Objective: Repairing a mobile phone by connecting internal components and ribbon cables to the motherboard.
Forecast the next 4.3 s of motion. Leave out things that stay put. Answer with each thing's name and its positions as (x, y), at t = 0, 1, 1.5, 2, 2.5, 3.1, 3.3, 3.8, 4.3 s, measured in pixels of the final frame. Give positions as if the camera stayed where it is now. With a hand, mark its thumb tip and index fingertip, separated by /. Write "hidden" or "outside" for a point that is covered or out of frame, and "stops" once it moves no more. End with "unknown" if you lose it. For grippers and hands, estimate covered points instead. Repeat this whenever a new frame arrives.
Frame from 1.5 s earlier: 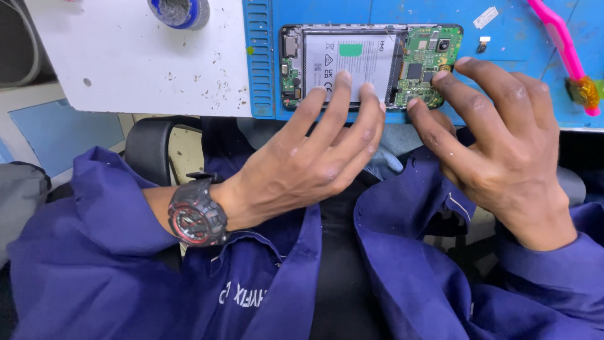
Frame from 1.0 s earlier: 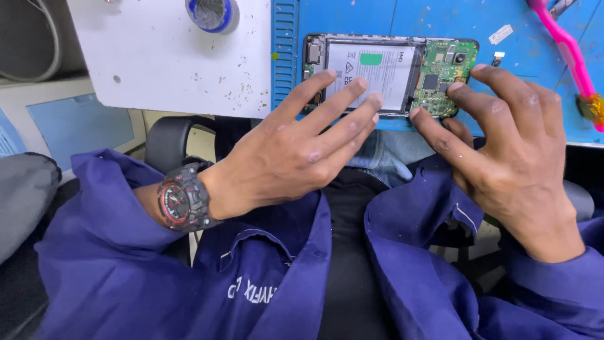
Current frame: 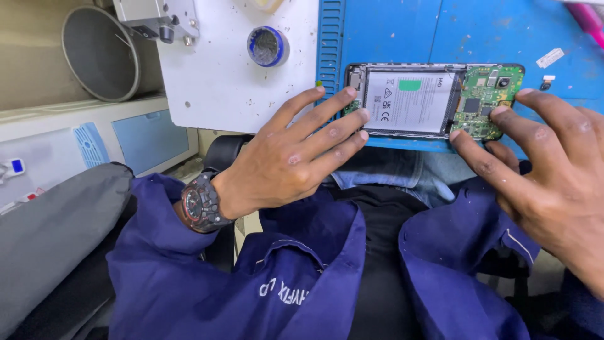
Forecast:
left hand: (342, 139)/(362, 134) (343, 136)/(360, 124) (378, 158)/(366, 135) (499, 129)/(499, 112) (494, 110)/(498, 104) (485, 115)/(491, 106) (485, 119)/(492, 109) (481, 115)/(489, 105) (491, 103)/(493, 91)
right hand: (491, 138)/(455, 133) (493, 138)/(456, 131) (503, 143)/(467, 133) (501, 147)/(485, 144) (580, 112)/(545, 114) (528, 120)/(508, 123) (528, 119)/(508, 120) (539, 111)/(511, 103) (543, 112)/(507, 93)

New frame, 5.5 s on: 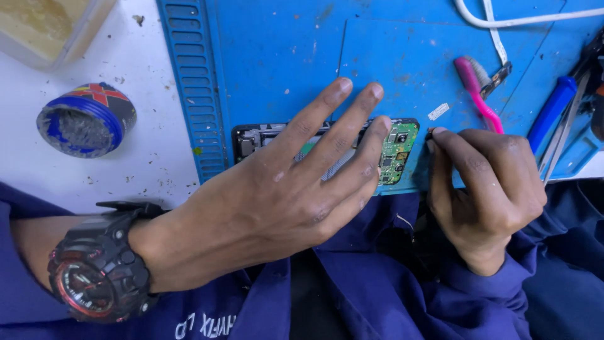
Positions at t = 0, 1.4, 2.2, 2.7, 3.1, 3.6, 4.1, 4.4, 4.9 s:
left hand: (379, 194)/(383, 145) (345, 180)/(342, 152) (326, 175)/(312, 159) (327, 174)/(315, 157) (325, 174)/(311, 158) (326, 181)/(314, 159) (325, 176)/(303, 159) (317, 175)/(290, 167) (318, 175)/(295, 165)
right hand: (440, 135)/(438, 136) (411, 151)/(417, 152) (381, 143)/(394, 140) (381, 146)/(395, 147) (381, 137)/(396, 133) (378, 135)/(393, 136) (378, 132)/(394, 132) (372, 135)/(388, 139) (373, 137)/(394, 131)

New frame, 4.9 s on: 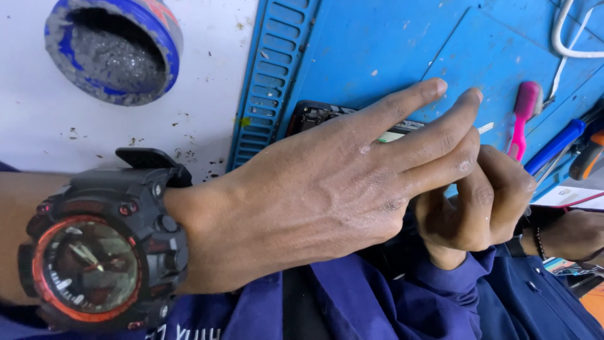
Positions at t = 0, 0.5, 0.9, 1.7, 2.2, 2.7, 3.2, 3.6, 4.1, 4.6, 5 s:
left hand: (367, 181)/(341, 166) (375, 181)/(349, 162) (369, 188)/(354, 162) (372, 187)/(360, 162) (394, 218)/(422, 160) (403, 199)/(409, 161) (382, 187)/(374, 161) (372, 180)/(330, 175) (367, 182)/(331, 170) (377, 181)/(331, 171) (369, 177)/(325, 173)
right hand: (441, 154)/(460, 151) (449, 152)/(465, 159) (444, 159)/(459, 157) (445, 159)/(446, 178) (457, 170)/(456, 151) (462, 161)/(464, 150) (457, 151)/(467, 153) (455, 146)/(465, 152) (451, 153)/(467, 147) stops

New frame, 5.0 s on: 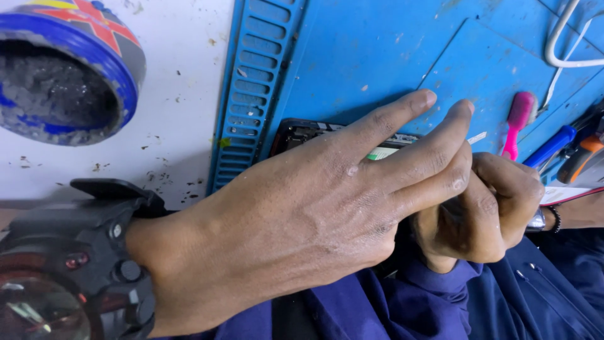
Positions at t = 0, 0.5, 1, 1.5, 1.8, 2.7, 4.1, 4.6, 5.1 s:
left hand: (359, 198)/(313, 194) (362, 205)/(321, 189) (369, 213)/(329, 189) (376, 214)/(351, 181) (378, 219)/(369, 181) (384, 218)/(412, 174) (403, 246)/(440, 199) (426, 233)/(447, 198) (458, 268)/(462, 217)
right hand: (440, 170)/(459, 169) (434, 158)/(452, 163) (448, 166)/(464, 180) (447, 176)/(459, 199) (442, 164)/(448, 191) (466, 173)/(456, 172) (513, 187)/(482, 184) (525, 196)/(492, 190) (507, 226)/(484, 216)

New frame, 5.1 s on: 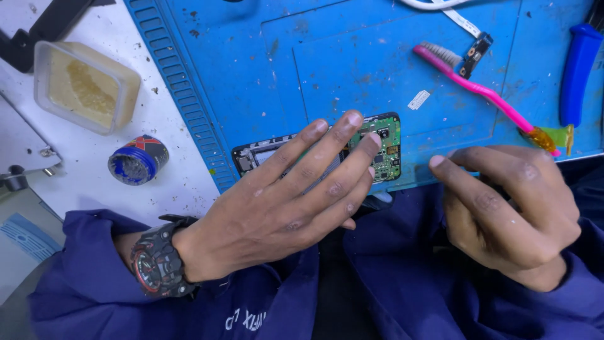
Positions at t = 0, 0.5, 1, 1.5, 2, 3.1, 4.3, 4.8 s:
thin orange ribbon cable: hidden (338, 144) (338, 144) (324, 143) hidden (318, 141) hidden hidden
left hand: (364, 212)/(369, 169) (331, 164)/(322, 146) (332, 162)/(301, 163) (300, 121)/(298, 125) (284, 118)/(282, 136) (291, 119)/(284, 123) (264, 110)/(268, 131) (277, 109)/(280, 124)
right hand: (461, 166)/(434, 163) (441, 181)/(418, 167) (436, 184)/(415, 162) (401, 153)/(381, 133) (336, 136)/(336, 129) (333, 158)/(327, 148) (317, 133)/(320, 123) (330, 128)/(331, 122)

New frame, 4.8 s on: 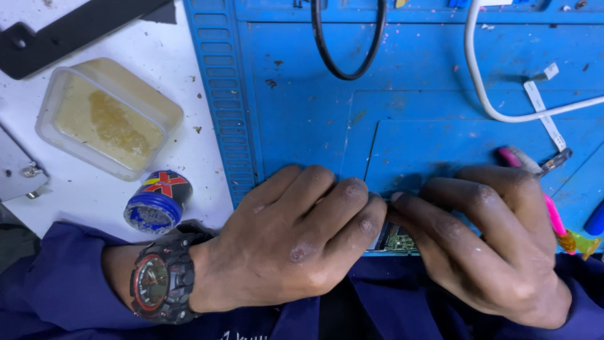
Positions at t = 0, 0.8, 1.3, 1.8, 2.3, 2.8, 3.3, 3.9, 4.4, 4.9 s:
pink toothbrush: (549, 208) (499, 163) (539, 203) stops
thin orange ribbon cable: hidden hidden (412, 238) (403, 231) (396, 225) (389, 219) stops
left hand: (378, 202)/(368, 209) (386, 204)/(373, 210) (400, 223)/(403, 231) (429, 272)/(424, 245) (414, 266)/(422, 220) (423, 280)/(443, 230) (417, 274)/(439, 228) (424, 286)/(446, 241) (417, 272)/(438, 243) (410, 273)/(435, 257)
right hand: (413, 215)/(411, 203) (430, 234)/(404, 199) (469, 266)/(463, 252) (460, 275)/(433, 258) (504, 270)/(467, 245) (495, 273)/(466, 230) (505, 280)/(469, 235) (506, 287)/(465, 258) (449, 276)/(444, 271) (428, 291)/(414, 272)

